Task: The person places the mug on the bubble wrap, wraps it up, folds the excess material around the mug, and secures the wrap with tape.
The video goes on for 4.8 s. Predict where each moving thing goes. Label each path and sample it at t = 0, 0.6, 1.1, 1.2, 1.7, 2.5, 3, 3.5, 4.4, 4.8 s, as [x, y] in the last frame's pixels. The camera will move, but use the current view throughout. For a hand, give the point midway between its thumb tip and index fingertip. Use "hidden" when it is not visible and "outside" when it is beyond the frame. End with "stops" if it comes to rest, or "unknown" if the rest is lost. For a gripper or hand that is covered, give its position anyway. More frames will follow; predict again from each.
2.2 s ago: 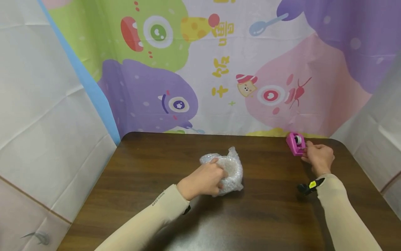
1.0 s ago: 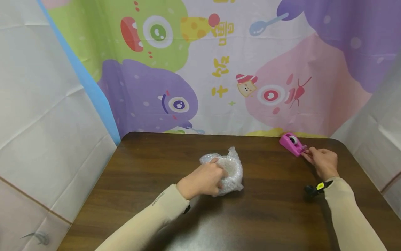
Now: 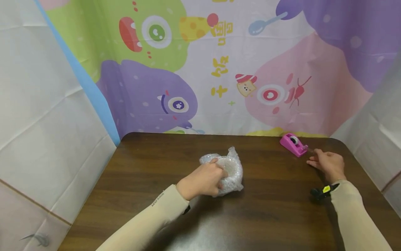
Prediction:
right hand: [306, 151] [311, 161] [309, 149] [305, 149] [301, 149] stops

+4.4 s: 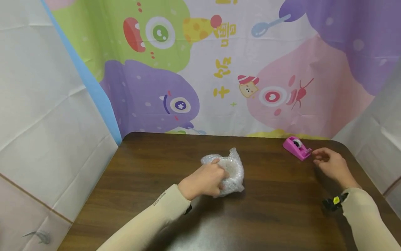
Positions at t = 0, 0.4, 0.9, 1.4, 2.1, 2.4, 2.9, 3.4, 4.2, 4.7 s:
strip of clear tape: [312, 154] [308, 152] [285, 152] [261, 162] [240, 169] [238, 170] [237, 173] [238, 177] [239, 178] [241, 173]
right hand: [306, 156] [301, 153] [278, 153] [256, 162] [236, 169] [234, 169] [233, 173] [235, 177] [235, 177] [238, 172]

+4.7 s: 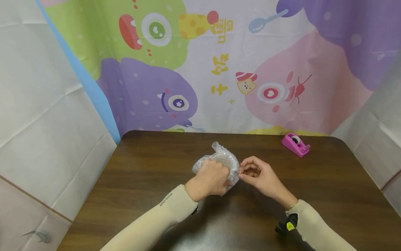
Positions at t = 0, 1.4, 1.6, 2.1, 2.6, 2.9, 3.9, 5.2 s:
right hand: [236, 169] [232, 173] [233, 173] [235, 173] [236, 167] [235, 166] [235, 161] [229, 160]

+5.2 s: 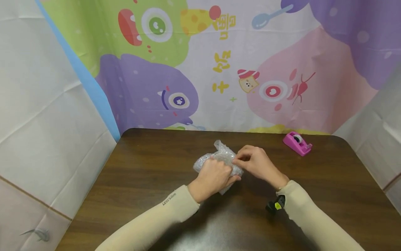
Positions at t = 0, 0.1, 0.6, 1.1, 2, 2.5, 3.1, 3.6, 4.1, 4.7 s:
right hand: [230, 159] [230, 157] [229, 157] [228, 156] [225, 145] [219, 148] [221, 149] [225, 152] [229, 157] [224, 150]

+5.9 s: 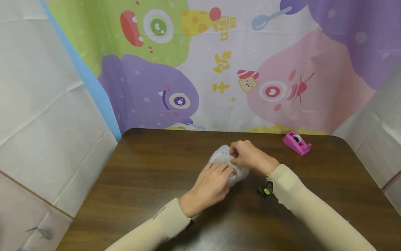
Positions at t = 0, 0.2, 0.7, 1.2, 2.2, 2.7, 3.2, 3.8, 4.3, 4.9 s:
left hand: [226, 176] [223, 174] [227, 175] [232, 172] [214, 168] [209, 166] [210, 166] [213, 171] [218, 171] [219, 172]
right hand: [229, 157] [232, 158] [229, 151] [221, 150] [231, 157] [234, 161] stops

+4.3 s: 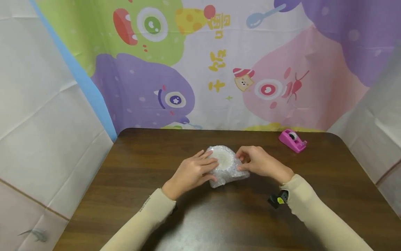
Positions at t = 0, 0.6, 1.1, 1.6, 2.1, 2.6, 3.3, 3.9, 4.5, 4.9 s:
right hand: [233, 162] [233, 162] [233, 161] [240, 160] [256, 156] [274, 156] [283, 141] [291, 136] [292, 142] unknown

